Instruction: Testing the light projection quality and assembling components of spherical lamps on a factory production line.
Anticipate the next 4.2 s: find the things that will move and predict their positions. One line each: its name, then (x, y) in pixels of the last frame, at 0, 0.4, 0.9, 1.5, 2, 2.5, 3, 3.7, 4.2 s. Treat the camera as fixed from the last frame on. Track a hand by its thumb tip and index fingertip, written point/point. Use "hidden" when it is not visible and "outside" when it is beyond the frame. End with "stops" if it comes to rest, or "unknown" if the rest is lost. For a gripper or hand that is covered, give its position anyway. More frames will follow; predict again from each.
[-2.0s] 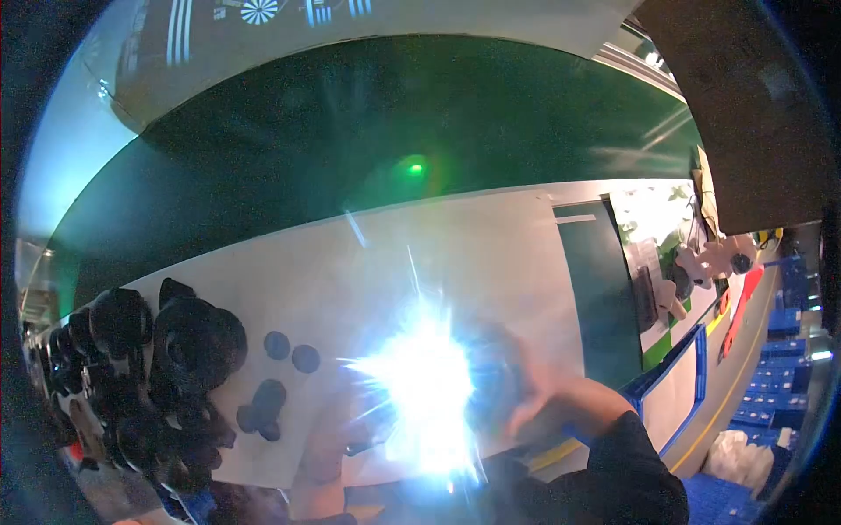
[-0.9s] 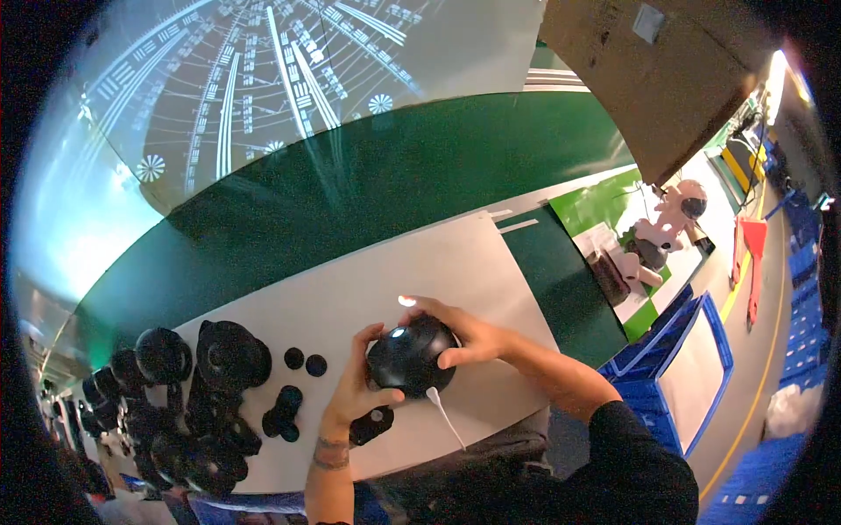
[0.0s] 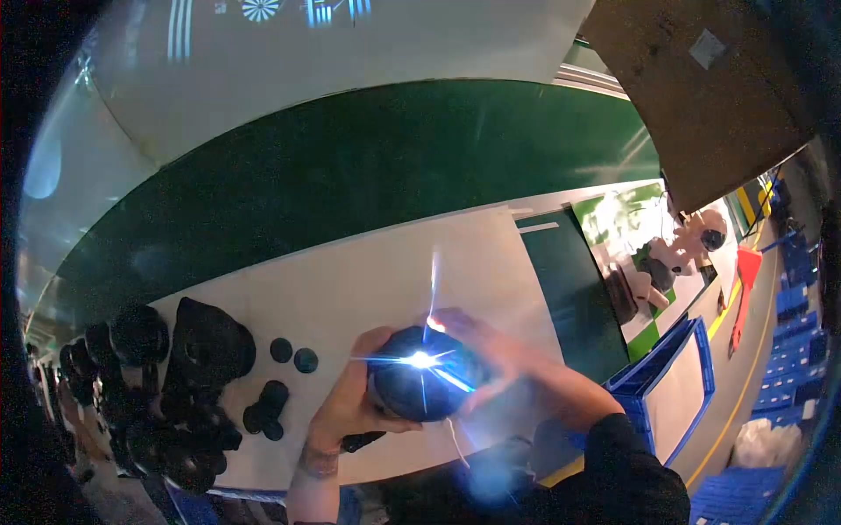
black spherical projector lamp: (420, 374) (427, 375) (429, 374) (429, 374) (428, 376) (433, 380) (430, 373) (427, 369) (436, 357)
white slide holder with round lens: hidden hidden hidden hidden hidden (392, 392) (391, 390) (378, 389) (364, 361)
left hand: (421, 432)/(390, 329) (411, 411)/(382, 332) (384, 379)/(363, 319) (357, 384)/(348, 370) (381, 395)/(362, 374) (397, 401)/(378, 379) (396, 399)/(382, 380) (365, 397)/(365, 390) (348, 385)/(334, 369)
right hand: (467, 413)/(439, 319) (451, 374)/(432, 304) (485, 342)/(453, 282) (458, 380)/(452, 317) (457, 406)/(443, 330) (457, 416)/(444, 330) (454, 403)/(442, 333) (455, 398)/(447, 355) (462, 387)/(459, 338)

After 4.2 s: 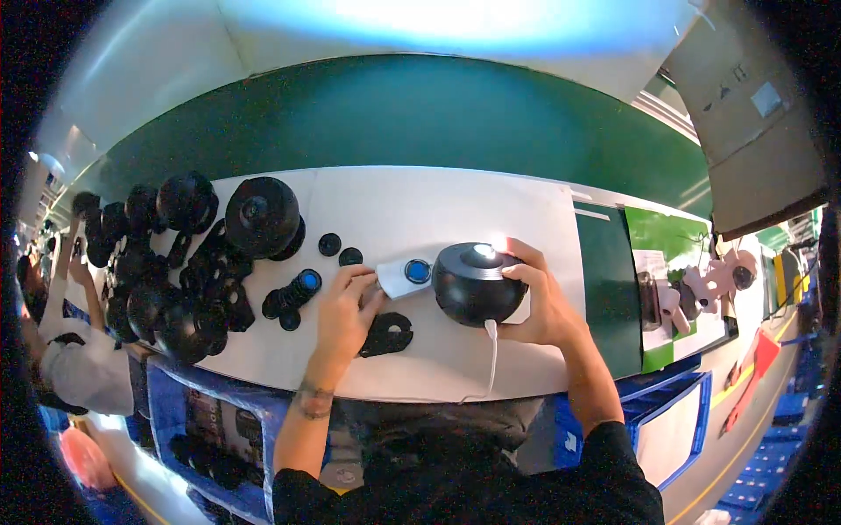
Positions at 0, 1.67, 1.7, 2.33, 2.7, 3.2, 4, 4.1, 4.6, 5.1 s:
left hand: (381, 295)/(373, 275) (469, 300)/(446, 258) (471, 300)/(448, 256) (464, 301)/(441, 262) (467, 303)/(444, 261) (463, 303)/(442, 260) (462, 303)/(445, 261) (458, 301)/(440, 258) (461, 302)/(443, 262) (464, 307)/(444, 258)
right hand: (490, 327)/(506, 268) (489, 326)/(501, 251) (490, 325)/(501, 250) (485, 250)/(466, 234) (482, 252)/(468, 234) (481, 255)/(460, 234) (478, 252)/(460, 240) (491, 247)/(465, 234) (480, 251)/(463, 240) (476, 254)/(456, 243)

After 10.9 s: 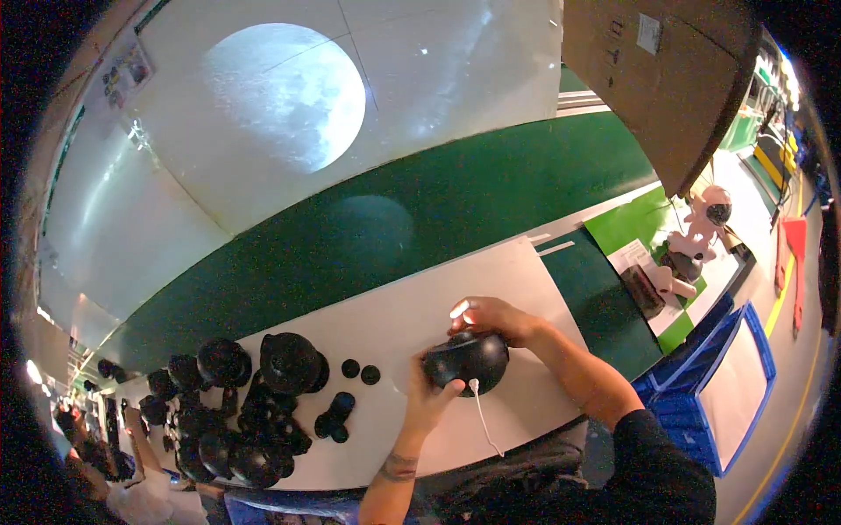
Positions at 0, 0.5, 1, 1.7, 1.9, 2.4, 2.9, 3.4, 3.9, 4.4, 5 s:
black spherical projector lamp: (468, 362) (468, 362) (468, 364) (467, 364) (465, 364) (472, 362) (470, 362) (483, 367) (498, 373) (446, 321) (354, 244)
white power cable: (484, 421) (484, 421) (484, 421) (482, 424) (479, 422) (500, 437) (563, 341) (531, 358) (538, 361) (534, 359) (525, 352)
left hand: (461, 381)/(436, 349) (430, 380)/(403, 342) (471, 401)/(428, 350) (482, 393)/(435, 349) (482, 394)/(436, 350) (482, 394)/(435, 350) (487, 403)/(424, 347) (471, 412)/(436, 389) (460, 422)/(443, 386) (469, 365)/(385, 316) (372, 259)/(320, 235)
right hand: (465, 319)/(453, 318) (505, 273)/(495, 273) (512, 330)/(500, 305) (477, 385)/(474, 380) (477, 385)/(477, 380) (491, 398)/(490, 399) (531, 306)/(529, 299) (486, 309)/(478, 306) (481, 320)/(460, 326) (491, 299)/(475, 297) (483, 304)/(469, 307)

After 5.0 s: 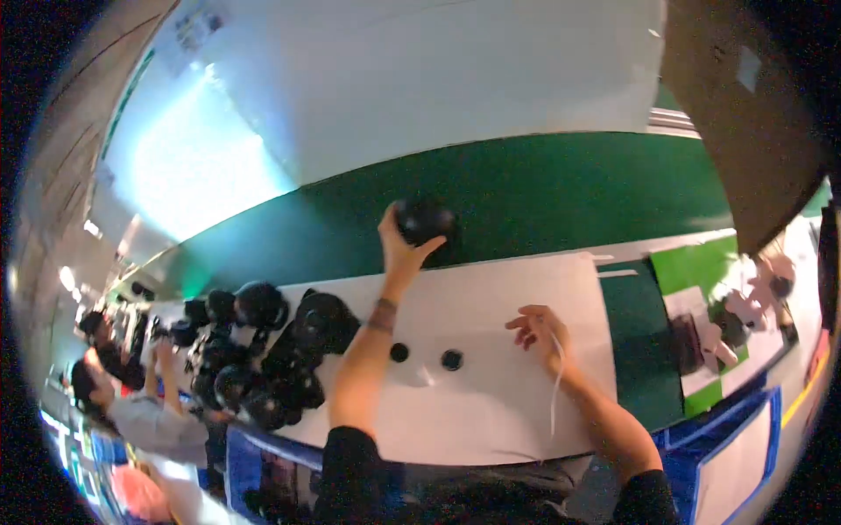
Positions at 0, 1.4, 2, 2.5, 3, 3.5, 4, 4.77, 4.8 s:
black spherical projector lamp: (423, 220) (273, 263) stops
black spherical projector lamp: (325, 323) (383, 331) (486, 332) (477, 363) (472, 363) (524, 367) (520, 366) (524, 343) (524, 343)
white power cable: (559, 374) (558, 403) (559, 401) (534, 437) (556, 423) (577, 409) (570, 413) hidden hidden
left hand: (439, 238)/(392, 203) (370, 361)/(348, 305) (481, 360)/(447, 291) (487, 429)/(429, 313) (466, 408)/(453, 324) (498, 396)/(505, 336) (513, 379)/(503, 331) (520, 352)/(489, 313) (522, 354)/(487, 313)
right hand: (535, 313)/(520, 311) (528, 357)/(515, 313) (518, 375)/(527, 308) (512, 403)/(518, 404) (529, 404)/(543, 325) (540, 411)/(573, 321) (528, 406)/(556, 326) unknown

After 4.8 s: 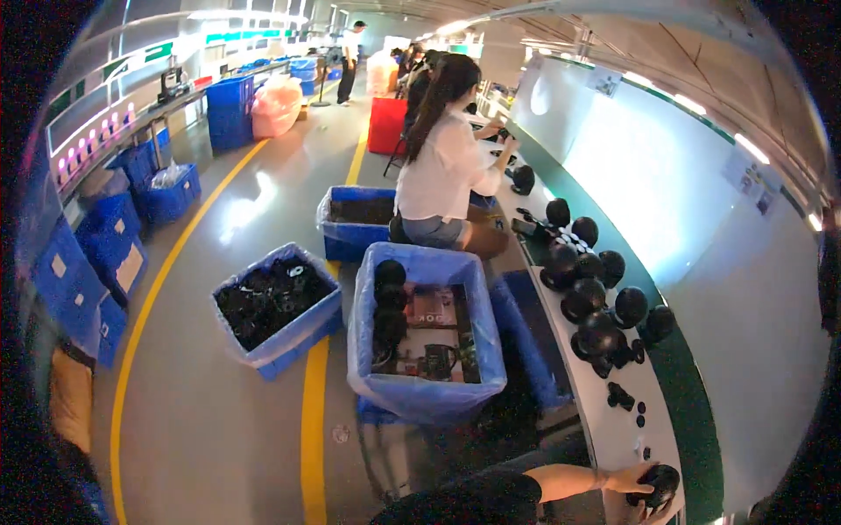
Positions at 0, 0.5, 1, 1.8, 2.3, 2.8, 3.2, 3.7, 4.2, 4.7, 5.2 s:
black spherical projector lamp: (654, 486) (656, 484) (653, 488) (627, 500) (639, 483) (641, 483) (637, 484) (647, 484) stops
white power cable: hidden hidden hidden outside (682, 512) (679, 497) (670, 489) stops
left hand: (652, 487)/(660, 460) (647, 494)/(660, 465) (645, 497)/(656, 469) (624, 497)/(643, 469) (622, 487)/(644, 460) (624, 489)/(646, 461) (619, 493)/(643, 467) (624, 488)/(647, 464) (621, 477)/(639, 463) (629, 478)/(651, 455) (636, 481)/(657, 459)

